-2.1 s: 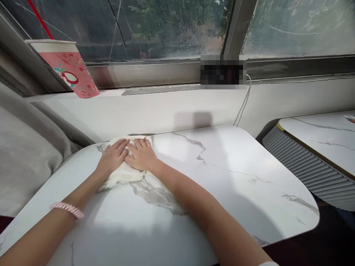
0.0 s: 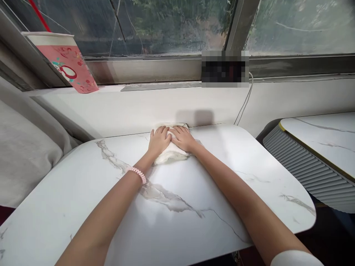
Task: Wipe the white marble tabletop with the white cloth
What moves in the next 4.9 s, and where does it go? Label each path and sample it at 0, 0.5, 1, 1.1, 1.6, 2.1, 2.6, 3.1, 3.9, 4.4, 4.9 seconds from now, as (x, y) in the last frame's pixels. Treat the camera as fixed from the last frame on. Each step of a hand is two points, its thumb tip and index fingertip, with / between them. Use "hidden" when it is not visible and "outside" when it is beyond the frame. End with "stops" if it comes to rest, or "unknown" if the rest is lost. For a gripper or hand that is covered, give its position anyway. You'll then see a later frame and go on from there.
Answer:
white cloth: (171, 145) (184, 175) (217, 225) (216, 220) (207, 165) (205, 140) (211, 154) (239, 194) (232, 138) (250, 154) (279, 204)
left hand: (168, 134)/(170, 128) (182, 162)/(181, 150) (215, 209)/(209, 180) (213, 202)/(208, 178) (206, 155)/(203, 143) (204, 131)/(202, 124) (211, 147)/(206, 136) (239, 184)/(227, 163) (232, 131)/(225, 125) (248, 148)/(238, 137) (281, 197)/(264, 172)
right hand: (171, 138)/(168, 130) (185, 169)/(180, 155) (219, 208)/(205, 185) (216, 198)/(202, 183) (206, 153)/(202, 145) (204, 129)/(200, 126) (211, 144)/(206, 139) (238, 181)/(228, 167) (230, 128)/(225, 126) (247, 144)/(239, 138) (278, 191)/(264, 174)

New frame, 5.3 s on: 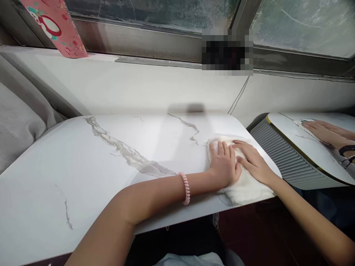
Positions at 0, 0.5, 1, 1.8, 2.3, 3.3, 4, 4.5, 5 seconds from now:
white cloth: (237, 169) (212, 130) (204, 131) (180, 194) (164, 136) (157, 145) (129, 200) (130, 152) (133, 127)
left hand: (239, 163)/(230, 146) (212, 124)/(209, 116) (205, 126)/(203, 118) (178, 179)/(179, 162) (160, 125)/(163, 122) (153, 134)/(157, 128) (126, 182)/(132, 165) (128, 139)/(134, 132) (130, 117)/(135, 113)
right hand: (236, 156)/(230, 149) (213, 122)/(209, 118) (206, 123)/(203, 120) (181, 178)/(174, 163) (165, 125)/(161, 122) (158, 136)/(154, 128) (130, 187)/(128, 168) (131, 142)/(131, 133) (133, 118)/(132, 114)

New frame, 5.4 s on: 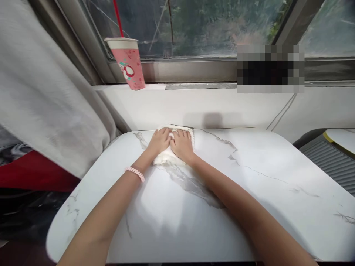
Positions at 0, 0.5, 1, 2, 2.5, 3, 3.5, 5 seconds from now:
white cloth: (172, 147) (153, 210) (135, 193) (130, 151) (102, 214) (132, 170) (156, 153) (206, 144)
left hand: (169, 136)/(172, 133) (149, 191)/(155, 177) (132, 177)/(137, 168) (127, 140)/(132, 137) (97, 194)/(104, 182) (130, 156)/(134, 151) (152, 142)/(156, 138) (206, 132)/(206, 129)
right hand: (173, 139)/(172, 134) (153, 197)/(150, 179) (134, 181)/(131, 169) (126, 144)/(130, 138) (93, 209)/(101, 187) (128, 164)/(132, 153) (154, 146)/(153, 138) (207, 136)/(202, 130)

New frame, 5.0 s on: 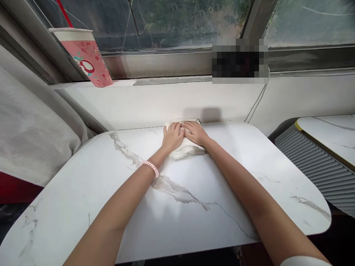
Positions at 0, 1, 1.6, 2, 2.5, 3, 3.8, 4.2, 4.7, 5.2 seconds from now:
white cloth: (184, 140) (242, 212) (228, 174) (229, 145) (232, 135) (268, 160) (278, 172) (239, 137) (232, 136) (236, 185)
left hand: (182, 129)/(183, 126) (247, 202)/(235, 174) (232, 168)/(226, 150) (232, 138)/(225, 128) (236, 128)/(228, 120) (268, 155)/(256, 139) (277, 169)/(265, 150) (241, 133)/(235, 122) (234, 131)/(229, 122) (237, 179)/(230, 157)
right hand: (184, 132)/(179, 126) (246, 204)/(232, 180) (228, 169)/(222, 154) (228, 135)/(222, 131) (234, 124)/(228, 120) (267, 149)/(256, 140) (277, 163)/(264, 151) (239, 128)/(234, 124) (233, 128)/(228, 123) (237, 174)/(229, 158)

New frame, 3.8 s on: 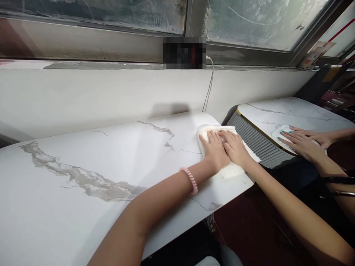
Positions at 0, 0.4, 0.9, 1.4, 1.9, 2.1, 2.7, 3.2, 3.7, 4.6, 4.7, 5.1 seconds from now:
white cloth: (226, 151) (198, 126) (192, 127) (197, 171) (170, 178) (159, 158) (149, 134) (122, 203) (79, 209) (103, 143) (104, 143) (72, 180)
left hand: (225, 149)/(217, 134) (198, 122)/(193, 113) (192, 122)/(188, 113) (196, 165)/(189, 147) (168, 175)/(165, 153) (155, 156)/(152, 138) (142, 128)/(142, 118) (118, 198)/(117, 171) (78, 205)/(80, 177) (94, 133)/(98, 126) (93, 133)/(98, 125) (66, 169)/(74, 153)
right hand: (225, 143)/(217, 136) (197, 118)/(193, 115) (191, 119)/(188, 115) (196, 161)/(189, 147) (166, 167)/(162, 152) (154, 149)/(152, 138) (141, 124)/(142, 119) (115, 193)/(115, 169) (69, 200)/(73, 176) (86, 127)/(94, 127) unknown

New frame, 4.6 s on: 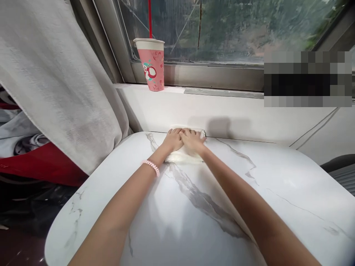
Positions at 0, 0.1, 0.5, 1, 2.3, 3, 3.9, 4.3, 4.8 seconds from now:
white cloth: (185, 147) (186, 147) (170, 170) (135, 222) (113, 200) (165, 167) (197, 192) (227, 253) (240, 180)
left hand: (184, 138)/(186, 132) (184, 137)/(186, 132) (170, 161)/(173, 150) (134, 198)/(140, 178) (114, 186)/(123, 169) (163, 158)/(165, 148) (194, 181)/(192, 166) (223, 236)/(220, 201) (240, 171)/(234, 157)

